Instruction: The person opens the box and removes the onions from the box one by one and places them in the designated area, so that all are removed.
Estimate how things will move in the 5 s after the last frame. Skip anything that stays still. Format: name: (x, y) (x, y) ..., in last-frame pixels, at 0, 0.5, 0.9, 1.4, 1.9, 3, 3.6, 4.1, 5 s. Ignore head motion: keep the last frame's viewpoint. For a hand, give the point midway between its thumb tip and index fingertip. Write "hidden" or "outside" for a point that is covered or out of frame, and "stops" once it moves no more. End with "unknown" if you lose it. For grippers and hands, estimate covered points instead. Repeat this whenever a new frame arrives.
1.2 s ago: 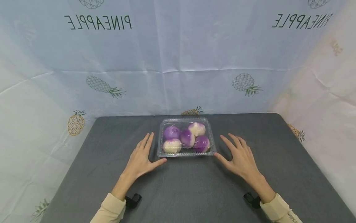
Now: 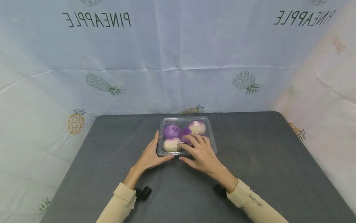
right hand: (179, 154) (169, 153) (168, 153) (168, 155) (167, 153) stops

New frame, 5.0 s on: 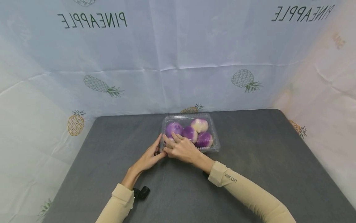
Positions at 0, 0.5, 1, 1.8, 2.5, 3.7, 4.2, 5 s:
right hand: (166, 152) (167, 153) (168, 152) (168, 150) (167, 148) (168, 148) (166, 141) (169, 129)

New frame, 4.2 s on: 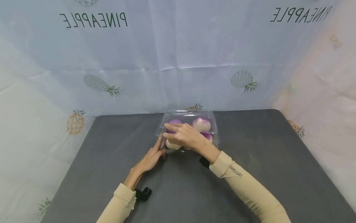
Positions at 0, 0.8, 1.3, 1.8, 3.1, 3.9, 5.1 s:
clear plastic clamshell box: (190, 133) (191, 134) (192, 138) (192, 140) (192, 142) (190, 144) (190, 145)
left hand: (162, 142) (164, 145) (165, 149) (165, 151) (166, 154) stops
right hand: (166, 140) (169, 128) (173, 114) (199, 94) (213, 107) (210, 114) (208, 150)

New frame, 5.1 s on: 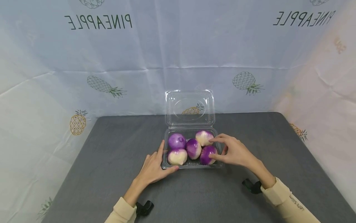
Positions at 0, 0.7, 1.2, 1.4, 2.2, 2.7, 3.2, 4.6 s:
purple and white onion: (209, 155) (208, 155) (208, 156) (208, 156) (211, 150) (223, 134) (232, 132) (234, 134)
right hand: (210, 152) (208, 156) (208, 157) (207, 157) (212, 151) (226, 135) (235, 133) (237, 134)

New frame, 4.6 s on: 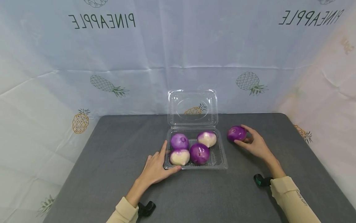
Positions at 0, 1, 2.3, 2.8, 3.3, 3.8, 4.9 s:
purple and white onion: (200, 154) (200, 154) (200, 154) (200, 154) (200, 153) (200, 153) (204, 147)
right hand: (240, 134) (242, 133) (212, 145) (203, 153) (200, 156) (198, 156) (202, 150)

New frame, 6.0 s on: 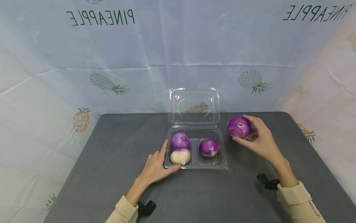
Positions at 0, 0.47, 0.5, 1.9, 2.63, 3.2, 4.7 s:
purple and white onion: (239, 128) (257, 126) (257, 126) (262, 134) stops
right hand: (240, 129) (258, 126) (259, 126) (264, 134) (262, 135) (263, 134) (217, 145)

